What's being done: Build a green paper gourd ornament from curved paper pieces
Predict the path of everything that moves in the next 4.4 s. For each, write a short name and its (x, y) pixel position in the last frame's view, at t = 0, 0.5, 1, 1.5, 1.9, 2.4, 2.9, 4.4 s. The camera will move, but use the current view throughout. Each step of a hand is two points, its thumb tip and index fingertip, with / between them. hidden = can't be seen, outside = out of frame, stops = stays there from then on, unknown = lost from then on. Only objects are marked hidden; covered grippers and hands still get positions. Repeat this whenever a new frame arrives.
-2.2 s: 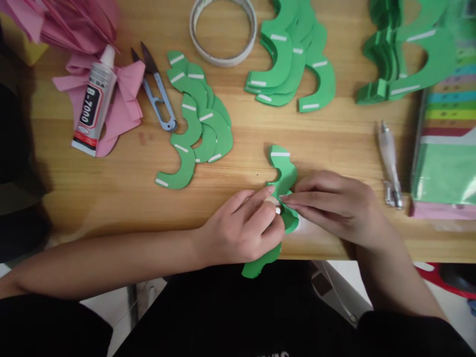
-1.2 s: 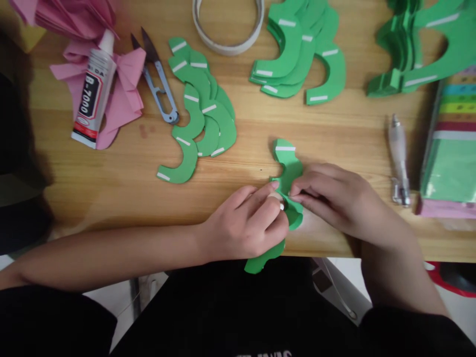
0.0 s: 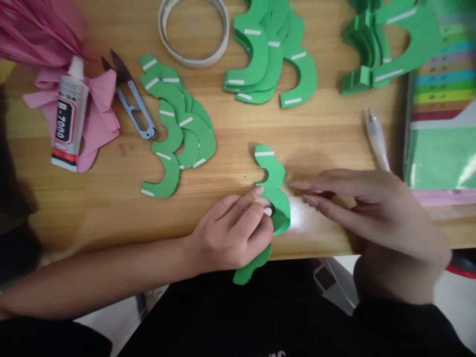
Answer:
layered green paper gourd assembly: (277, 209) (276, 211) (276, 213) (277, 212) (276, 211) (273, 215) (278, 208) (271, 199)
left hand: (264, 216)/(263, 221) (264, 216)/(264, 218) (266, 219)/(263, 218) (265, 219)/(263, 218) (265, 218)/(262, 217) (261, 222)/(264, 219) (265, 220)/(269, 209) (258, 195)/(261, 185)
right hand: (311, 200)/(293, 190) (300, 219)/(284, 190) (296, 221)/(280, 191) (301, 219)/(284, 193) (301, 217)/(282, 196) outside unknown

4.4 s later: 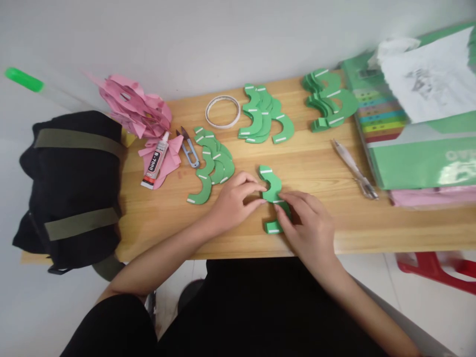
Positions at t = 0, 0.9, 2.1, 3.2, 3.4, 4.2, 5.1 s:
left hand: (265, 199)/(266, 191) (263, 197)/(265, 191) (266, 188)/(270, 188) stops
right hand: (280, 205)/(276, 197) (259, 254)/(270, 203) (283, 159)/(271, 162) (270, 168)/(258, 176) stops

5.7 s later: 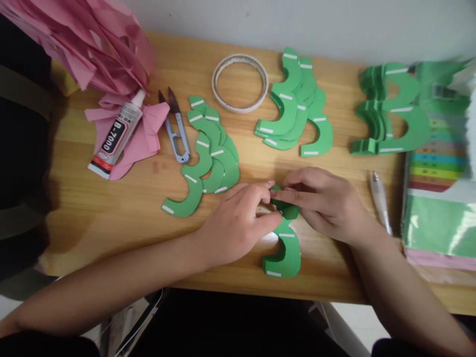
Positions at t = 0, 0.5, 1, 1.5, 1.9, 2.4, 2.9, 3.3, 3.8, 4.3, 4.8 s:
right hand: (293, 196)/(273, 199) (292, 198)/(277, 196) (294, 197)/(275, 194) (300, 190)/(286, 202) (302, 197)/(285, 206) (268, 199)/(287, 210) (265, 201)/(291, 210) (264, 200)/(291, 209) (266, 200)/(289, 208) (264, 198)/(288, 207) (273, 196)/(287, 207)

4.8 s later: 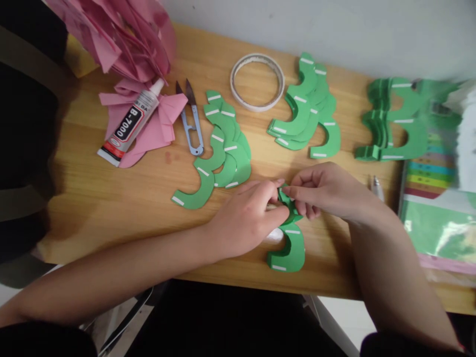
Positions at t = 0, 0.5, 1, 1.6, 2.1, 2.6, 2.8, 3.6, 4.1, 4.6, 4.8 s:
right hand: (281, 193)/(296, 205) (277, 197)/(296, 204) (282, 198)/(296, 204) (279, 199)/(295, 204) (290, 198)/(295, 203) (287, 194)/(290, 200) (287, 192)/(289, 199) (301, 192)/(302, 195) (289, 194)/(287, 199) stops

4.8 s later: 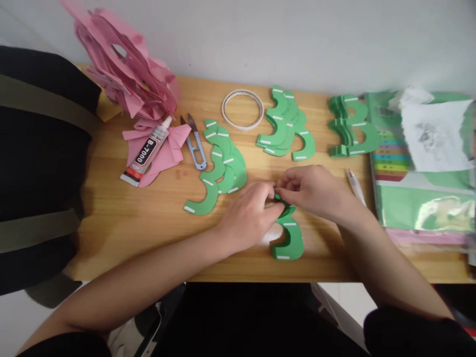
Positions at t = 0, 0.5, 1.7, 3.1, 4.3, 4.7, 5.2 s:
left hand: (277, 205)/(277, 205) (278, 205)/(277, 206) (279, 208)/(283, 201) (282, 212)/(285, 204) (283, 214)/(284, 205) (278, 207)/(283, 199) (278, 196)/(284, 185)
right hand: (282, 192)/(280, 196) (284, 193)/(283, 197) (284, 194)/(286, 196) (280, 188)/(283, 193) (280, 189)/(283, 196) (281, 190)/(285, 196) (288, 195)/(290, 200)

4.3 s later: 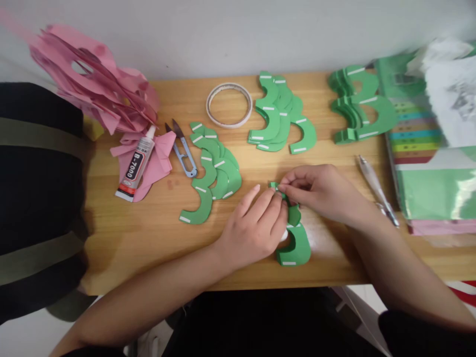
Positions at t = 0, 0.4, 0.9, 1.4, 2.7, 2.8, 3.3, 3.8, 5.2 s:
layered green paper gourd assembly: (294, 223) (292, 222) (294, 225) (292, 227) (295, 230) (296, 231) (296, 239) (296, 238) (293, 229)
small tape backing strip: hidden hidden hidden (285, 190) (307, 199) (327, 182) hidden hidden hidden
left hand: (283, 218)/(283, 206) (276, 209)/(281, 200) (276, 197)/(282, 184) (280, 199)/(283, 190) (286, 205)/(283, 195) (287, 206)/(284, 196) (287, 206)/(286, 199) (286, 208)/(284, 199) (283, 203)/(285, 196)
right hand: (277, 189)/(283, 196) (278, 190)/(284, 196) (285, 197)/(289, 200) (287, 197)/(288, 201) (314, 201)/(316, 204) (339, 184)/(341, 188) outside (468, 98)/(442, 97) (300, 217)/(288, 197)

